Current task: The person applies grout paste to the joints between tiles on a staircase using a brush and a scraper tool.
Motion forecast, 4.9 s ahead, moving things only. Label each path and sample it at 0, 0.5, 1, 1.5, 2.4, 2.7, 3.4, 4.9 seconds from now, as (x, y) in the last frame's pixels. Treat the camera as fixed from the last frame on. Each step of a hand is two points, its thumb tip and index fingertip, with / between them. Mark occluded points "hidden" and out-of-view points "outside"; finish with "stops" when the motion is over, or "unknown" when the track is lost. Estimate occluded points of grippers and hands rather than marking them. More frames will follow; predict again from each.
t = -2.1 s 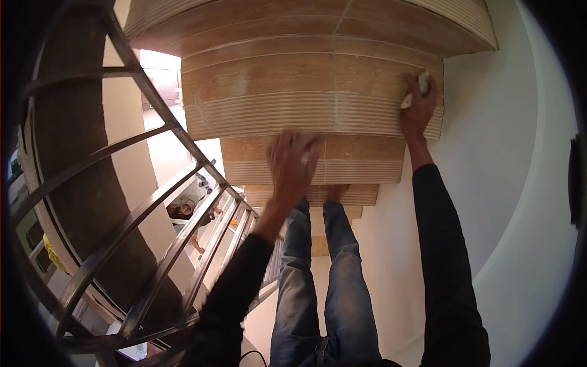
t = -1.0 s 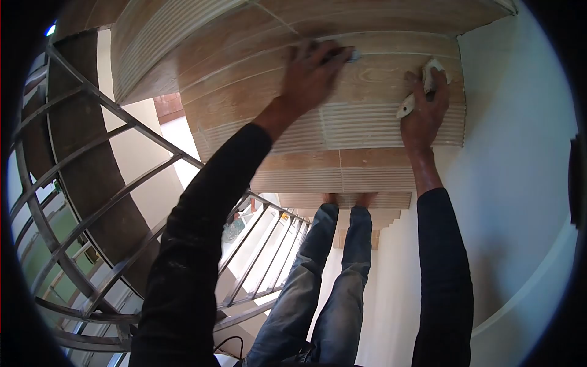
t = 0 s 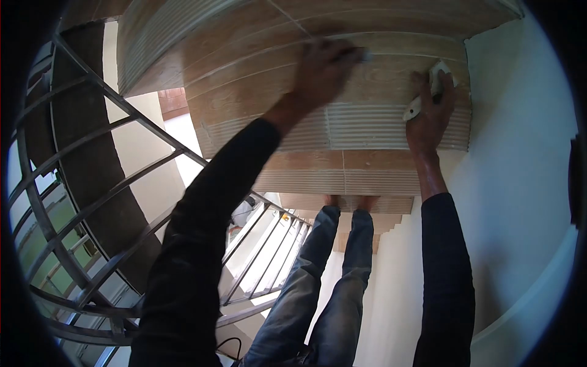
small dark sandpaper piece: (356, 55) (347, 47) (361, 41) (333, 44) (294, 52) (345, 47) (262, 58) (232, 99)
thin dark bent wire: hidden hidden hidden hidden (255, 86) (309, 71) hidden hidden
left hand: (348, 63)/(364, 50) (341, 62)/(351, 44) (348, 56)/(362, 38) (319, 62)/(334, 43) (289, 69)/(299, 49) (343, 61)/(352, 44) (262, 70)/(269, 51) (238, 109)/(229, 97)

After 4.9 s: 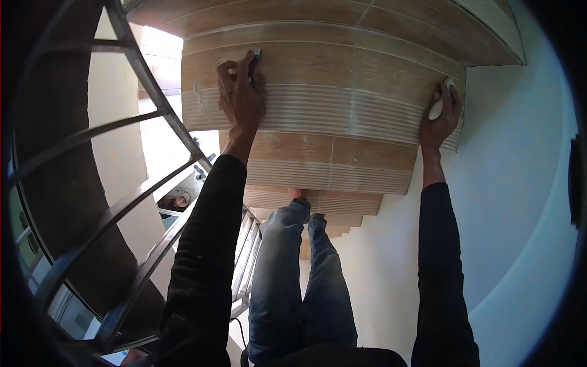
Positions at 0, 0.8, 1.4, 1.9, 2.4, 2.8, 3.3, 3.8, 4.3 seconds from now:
white-handled paintbrush: (442, 97) (421, 150) hidden hidden (351, 160) stops
small dark sandpaper piece: (254, 59) hidden hidden hidden hidden (285, 152) (299, 137) (307, 143) (306, 140)
thin dark bent wire: hidden (221, 114) hidden hidden hidden hidden (308, 169) stops
right hand: (436, 97)/(442, 83) (424, 143)/(426, 132) unknown

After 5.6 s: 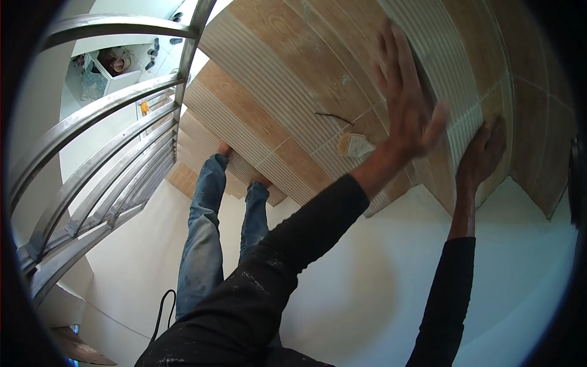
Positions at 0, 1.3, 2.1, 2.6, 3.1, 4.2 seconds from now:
small dark sandpaper piece: (409, 55) (419, 69) hidden hidden (434, 102) (378, 10)
left hand: (452, 121)/(400, 46) (465, 144)/(416, 67) (470, 150)/(420, 79) (472, 163)/(427, 97) (473, 169)/(427, 99) (427, 52)/(364, 4)

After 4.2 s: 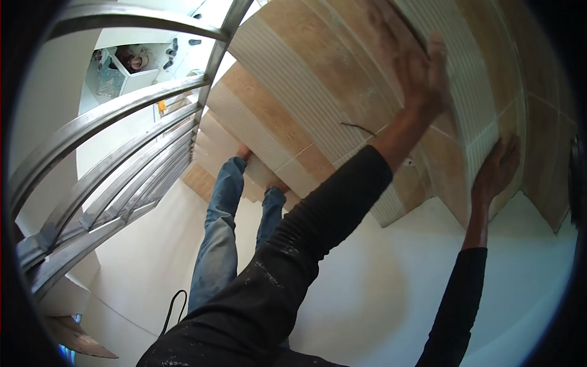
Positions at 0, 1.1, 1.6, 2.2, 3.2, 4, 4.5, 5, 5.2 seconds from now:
white-handled paintbrush: (390, 159) (391, 168) (432, 202) (408, 151) (353, 95) (361, 93) (365, 91) (368, 81) (316, 17)
small dark sandpaper piece: (411, 29) hidden (288, 173) hidden hidden hidden hidden hidden hidden
thin dark bent wire: (359, 127) (367, 131) (277, 193) hidden hidden hidden hidden hidden hidden
left hand: (454, 73)/(398, 23) (363, 133)/(375, 122) (293, 176)/(289, 177) (205, 241)/(201, 230) (214, 227)/(208, 213) (210, 224)/(203, 208) stops
right hand: (502, 139)/(517, 136) (394, 153)/(404, 168) (426, 183)/(433, 181) (415, 146)/(409, 145) (380, 108)/(375, 112) (373, 109)/(382, 98) (374, 91)/(373, 108) (377, 78)/(374, 77) (317, 15)/(325, 11)

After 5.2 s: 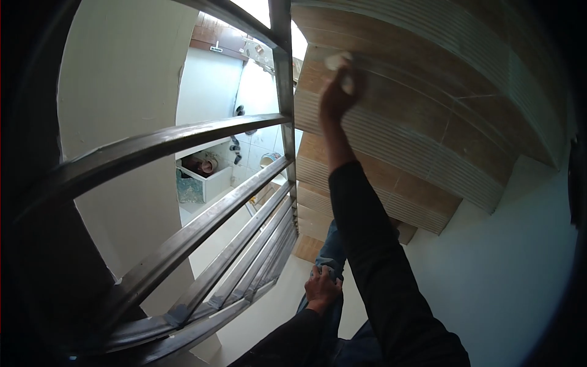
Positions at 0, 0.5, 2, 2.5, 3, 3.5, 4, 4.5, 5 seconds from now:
white-handled paintbrush: (341, 67) (389, 96) (377, 92) (354, 111) (398, 123) (456, 144) outside outside outside
left hand: (337, 280)/(326, 270) (337, 280)/(326, 269) (337, 280)/(325, 271) (337, 282)/(326, 274) (338, 285)/(327, 278) (351, 199)/(340, 200) (373, 94)/(362, 90) stops
right hand: (341, 65)/(344, 58) (398, 94)/(397, 90) (377, 95)/(384, 89) (365, 122)/(372, 110) (384, 172)/(389, 168) (466, 164)/(462, 148) outside outside outside

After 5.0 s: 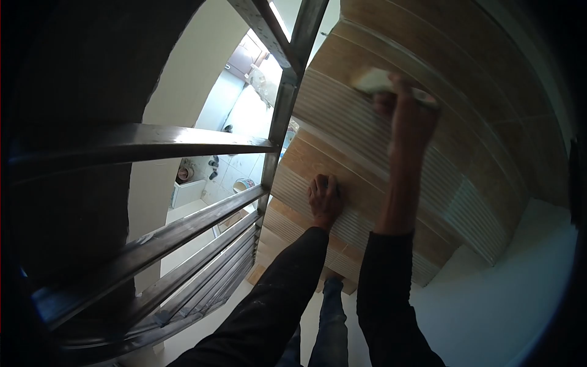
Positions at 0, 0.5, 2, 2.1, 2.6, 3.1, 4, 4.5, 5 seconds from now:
white-handled paintbrush: (390, 85) (342, 29) (406, 117) (353, 98) (325, 87) (355, 106) (329, 103) (335, 69) (364, 96)
right hand: (376, 65)/(368, 72) (365, 23)/(362, 37) (398, 94)/(395, 96) (348, 89)/(350, 86) (327, 87)/(324, 88) (346, 94)/(339, 95) (333, 95)/(329, 91) (331, 63)/(325, 59) (365, 89)/(359, 89)

